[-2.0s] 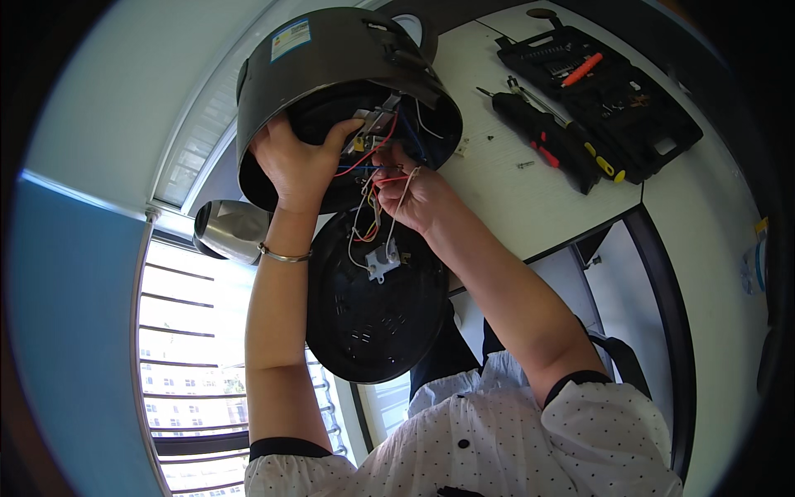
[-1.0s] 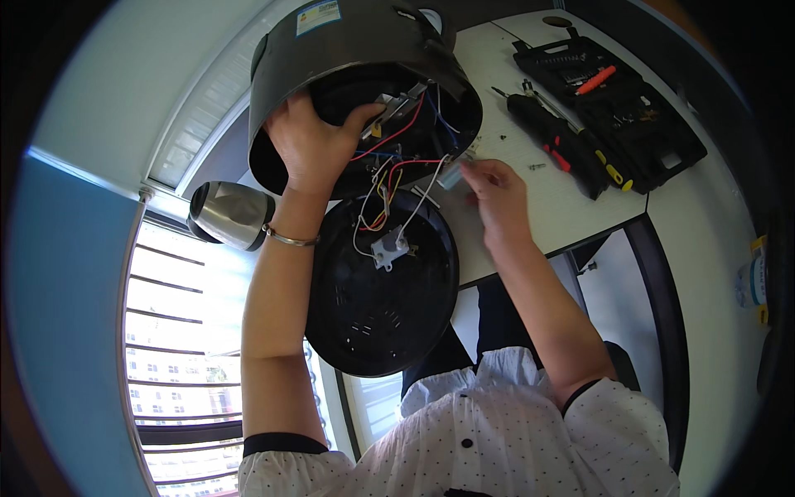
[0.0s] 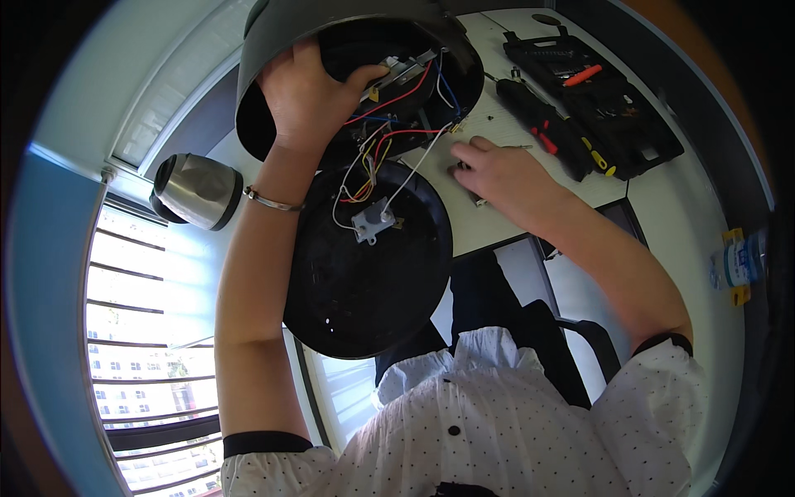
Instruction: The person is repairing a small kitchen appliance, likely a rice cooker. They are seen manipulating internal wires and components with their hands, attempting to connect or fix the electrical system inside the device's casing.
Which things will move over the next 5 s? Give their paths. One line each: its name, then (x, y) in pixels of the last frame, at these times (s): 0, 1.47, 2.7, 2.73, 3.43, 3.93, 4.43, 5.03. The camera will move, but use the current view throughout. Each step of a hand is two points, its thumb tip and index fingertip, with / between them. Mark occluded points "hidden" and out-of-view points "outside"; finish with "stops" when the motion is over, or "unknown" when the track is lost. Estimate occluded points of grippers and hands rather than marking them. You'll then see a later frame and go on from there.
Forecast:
dark gray rice cooker body: (360, 56) (355, 66) (333, 71) (335, 71) (338, 72) (340, 71) (340, 66) (344, 61)
right hand: (485, 186)/(476, 180) (418, 105)/(413, 98) (424, 94)/(417, 85) (424, 94)/(418, 85) (423, 89)/(416, 80) (412, 92)/(426, 89) (408, 88)/(423, 90) (404, 88)/(428, 89)

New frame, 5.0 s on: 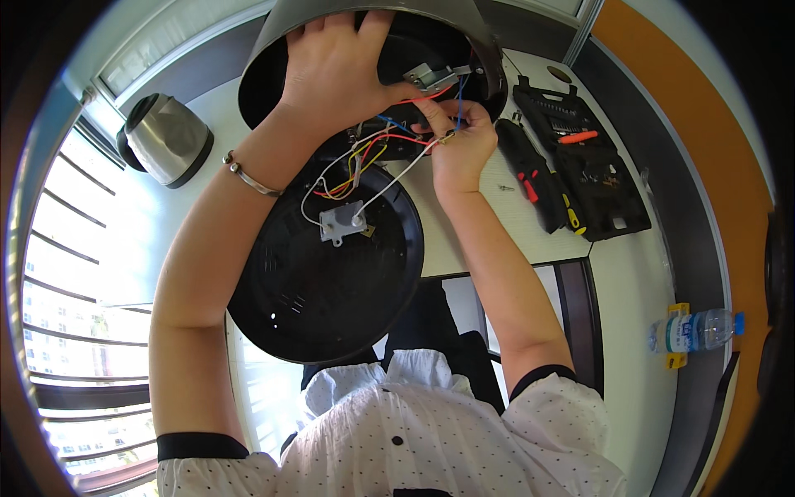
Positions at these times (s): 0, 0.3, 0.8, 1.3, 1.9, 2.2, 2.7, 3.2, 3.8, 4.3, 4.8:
dark gray rice cooker body: (375, 52) (379, 54) (392, 55) (395, 56) (397, 57) (396, 56) (393, 56) (398, 48) stops
small metal switch piece: (426, 102) (428, 105) (420, 116) (416, 113) (411, 110) (412, 108) (411, 110) (401, 112) stops
left hand: (410, 85)/(377, 2) (409, 88)/(380, 3) (401, 85)/outside (402, 87)/outside (403, 87)/outside (403, 86)/outside (398, 83)/outside (395, 74)/(375, 4) (403, 95)/(377, 2) (407, 95)/outside (400, 95)/outside
right hand: (418, 98)/(438, 107) (413, 104)/(434, 106) (419, 134)/(417, 149) (418, 135)/(405, 132) (408, 127)/(399, 130) (405, 113)/(401, 130) (408, 118)/(401, 130) (400, 117)/(392, 132) stops

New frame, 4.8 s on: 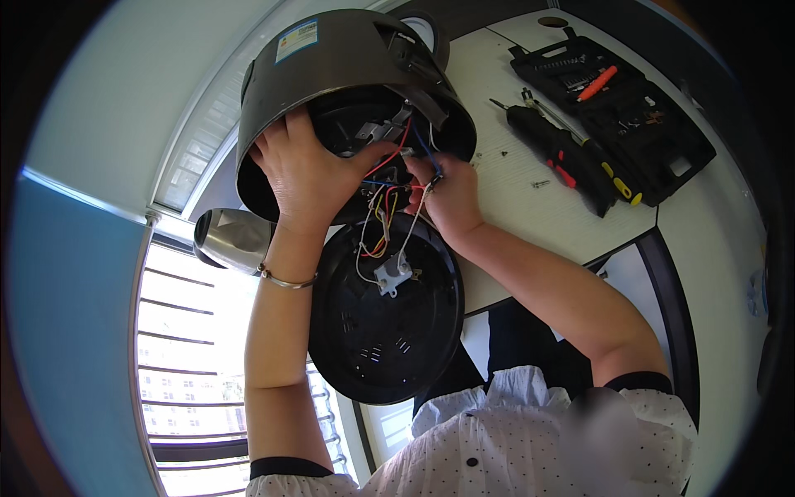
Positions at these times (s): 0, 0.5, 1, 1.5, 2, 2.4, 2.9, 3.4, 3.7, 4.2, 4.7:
small metal switch piece: (407, 154) (414, 158) (406, 159) (410, 163) (409, 166) (410, 169) (409, 168) (413, 170) (441, 184) (482, 167) hidden
right hand: (407, 159)/(408, 173) (415, 161)/(411, 165) (413, 160)/(407, 162) (410, 155)/(415, 166) (415, 156)/(411, 169) (412, 151)/(404, 166) (413, 157)/(404, 161) (410, 158)/(417, 164) (447, 174)/(445, 181) (497, 174)/(495, 171) (438, 124)/(449, 72)

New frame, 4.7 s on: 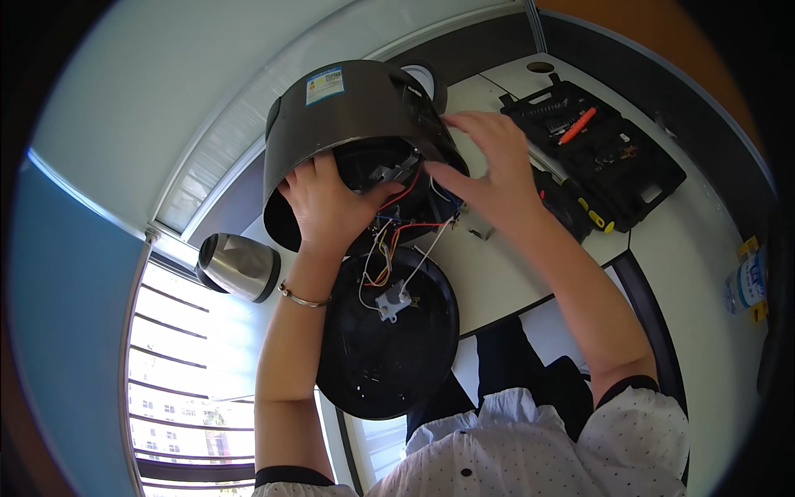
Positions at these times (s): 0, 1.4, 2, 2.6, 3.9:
left hand: (391, 187)/(323, 128) (393, 186)/(320, 130) (381, 178)/(324, 126) (381, 174)/(323, 126) (367, 175)/(319, 126)
right hand: (440, 169)/(451, 125) (426, 156)/(423, 115) (428, 153)/(423, 111) (428, 160)/(432, 106) (425, 143)/(430, 105)

